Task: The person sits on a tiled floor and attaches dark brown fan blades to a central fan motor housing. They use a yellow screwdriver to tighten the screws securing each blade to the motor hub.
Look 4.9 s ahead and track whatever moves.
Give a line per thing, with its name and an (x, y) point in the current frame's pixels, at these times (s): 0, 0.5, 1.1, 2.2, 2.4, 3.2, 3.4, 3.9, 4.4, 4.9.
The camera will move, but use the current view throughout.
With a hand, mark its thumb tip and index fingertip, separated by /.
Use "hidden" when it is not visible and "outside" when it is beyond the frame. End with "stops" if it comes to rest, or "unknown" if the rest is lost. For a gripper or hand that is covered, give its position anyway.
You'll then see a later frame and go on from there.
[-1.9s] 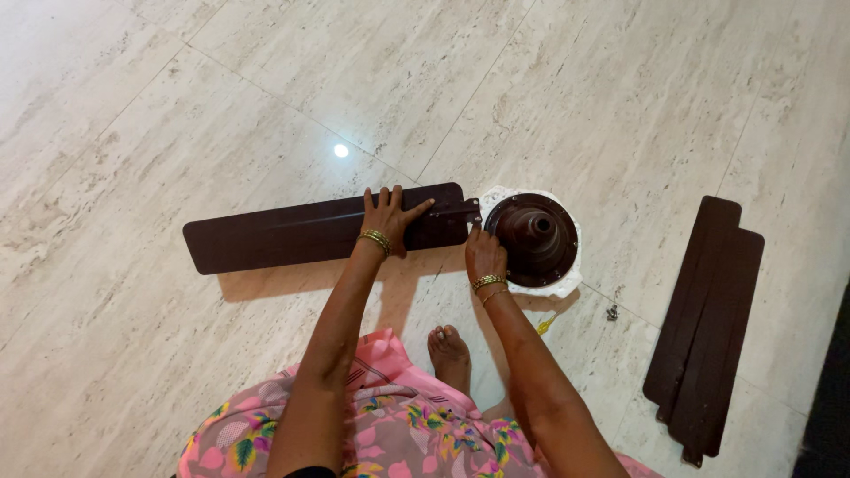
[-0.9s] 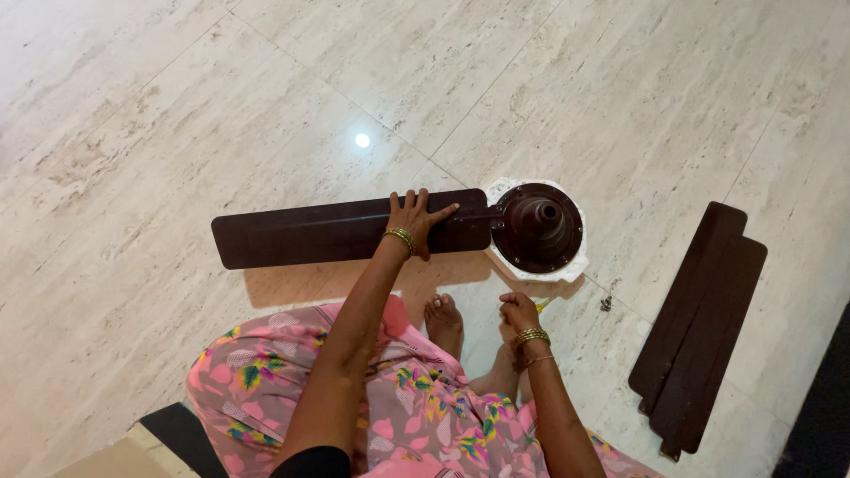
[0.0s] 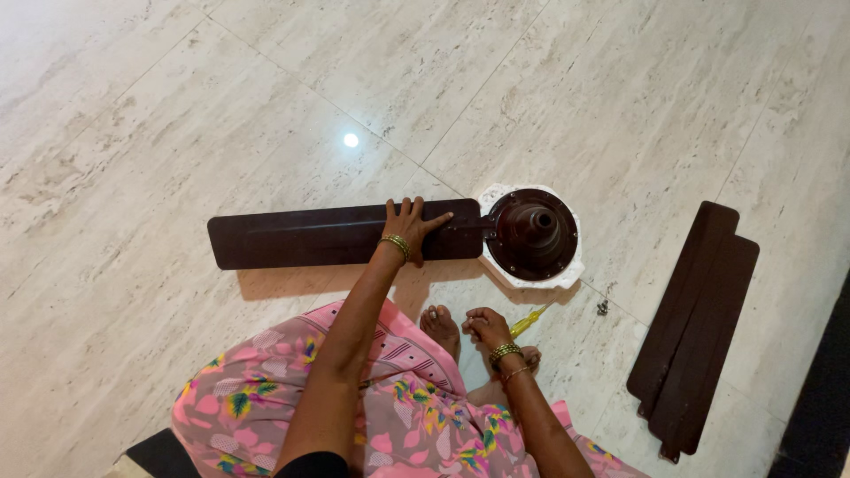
right hand: (471, 319)/(467, 314) (471, 312)/(471, 305) (474, 305)/(473, 300) (501, 221)/(505, 226) (501, 223)/(506, 228) (507, 221)/(509, 230) stops

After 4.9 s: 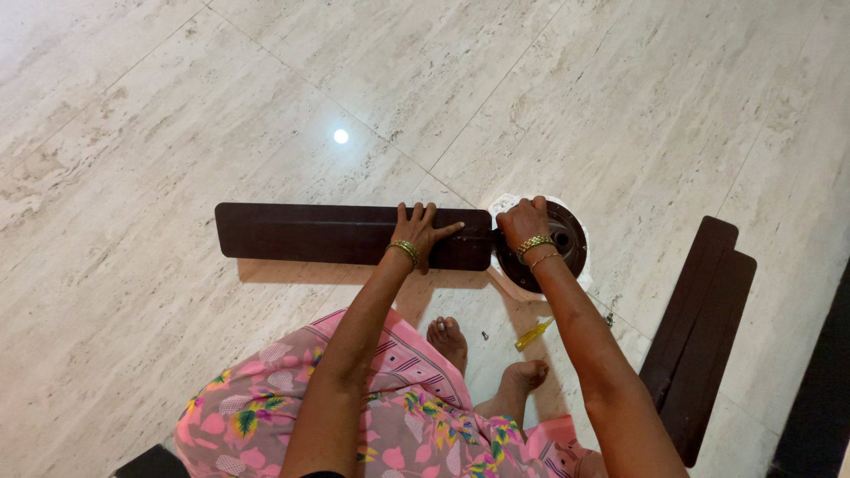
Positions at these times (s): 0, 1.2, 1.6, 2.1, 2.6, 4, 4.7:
small metal screw: (485, 335) (485, 335) (485, 335) (485, 335) (485, 335) (478, 275) (501, 280)
right hand: (511, 223)/(510, 231) (507, 225)/(505, 229) (505, 228)/(508, 228) (506, 223)/(508, 227) (505, 230)/(508, 229) (482, 288)/(481, 280) (501, 283)/(501, 278)

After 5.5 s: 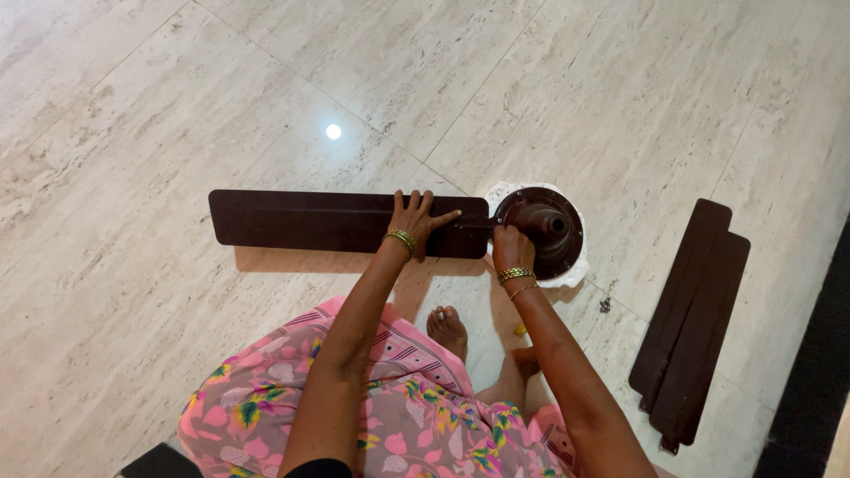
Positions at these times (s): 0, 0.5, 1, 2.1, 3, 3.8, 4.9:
right hand: (499, 235)/(501, 239) (500, 232)/(501, 239) (501, 234)/(501, 238) (492, 234)/(500, 242) (486, 253)/(498, 241) stops

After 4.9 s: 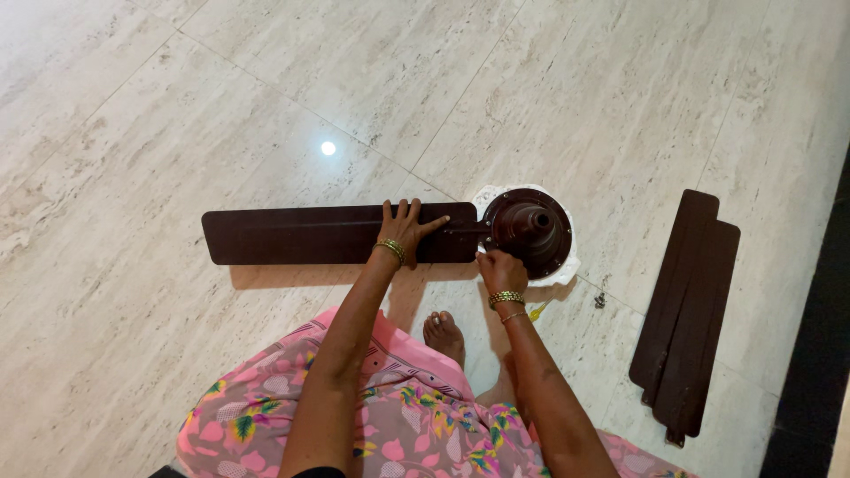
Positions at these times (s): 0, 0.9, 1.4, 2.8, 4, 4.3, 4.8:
yellow screwdriver: (537, 312) (537, 297) (517, 243) (506, 234) (505, 240) (507, 235) (501, 241)
right hand: (475, 254)/(489, 250) (536, 298)/(539, 302) (522, 247)/(524, 235) (513, 228)/(516, 218) (500, 238)/(507, 220) (498, 239)/(512, 225) (496, 242)/(505, 241)

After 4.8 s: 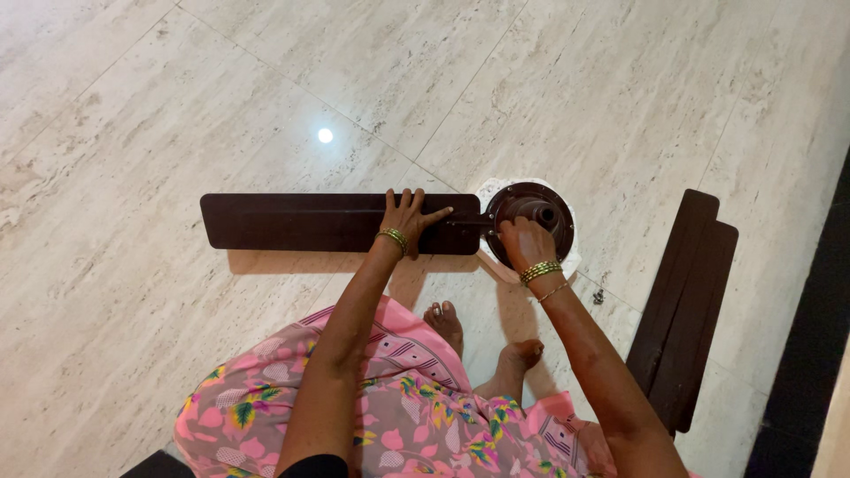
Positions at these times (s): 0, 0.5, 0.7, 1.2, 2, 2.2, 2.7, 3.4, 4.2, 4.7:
yellow screwdriver: (503, 232) (499, 230) (498, 234) (508, 216) (507, 214) (502, 215) (505, 212) (503, 219) hidden hidden
right hand: (499, 234)/(508, 233) (501, 230)/(510, 231) (495, 235)/(506, 234) (510, 220)/(519, 219) (511, 205)/(512, 206) (503, 213)/(513, 201) (510, 203)/(512, 201) (505, 210)/(512, 213) (499, 216)/(501, 218) (503, 214)/(515, 214)

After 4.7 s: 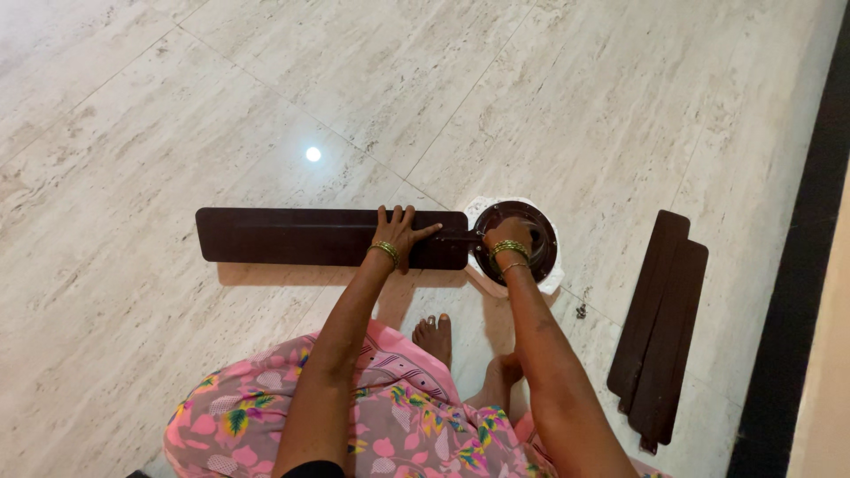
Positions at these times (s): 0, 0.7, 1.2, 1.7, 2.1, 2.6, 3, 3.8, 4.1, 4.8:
dark brown fan blade: (332, 238) (338, 233) (329, 228) (330, 228) (334, 215) (384, 150) (415, 128) (497, 109) (497, 106) (522, 108)
yellow screwdriver: hidden (562, 273) (641, 310) (565, 273) (555, 277) (557, 287) (540, 292) (512, 301) (568, 271) (554, 263)
left hand: (403, 276)/(441, 224) (405, 271)/(443, 220) (463, 268)/(464, 235) (492, 284)/(462, 256) (483, 288)/(461, 253) (494, 271)/(466, 232) (489, 263)/(468, 221) (487, 257)/(473, 209) (492, 278)/(474, 220) (483, 282)/(482, 219)
right hand: (492, 231)/(504, 231) (557, 279)/(566, 274) (619, 306)/(620, 312) (553, 275)/(561, 259) (544, 278)/(554, 256) (535, 291)/(551, 278) (519, 298)/(538, 294) (494, 307)/(496, 314) (565, 267)/(567, 260) (553, 257)/(557, 247)

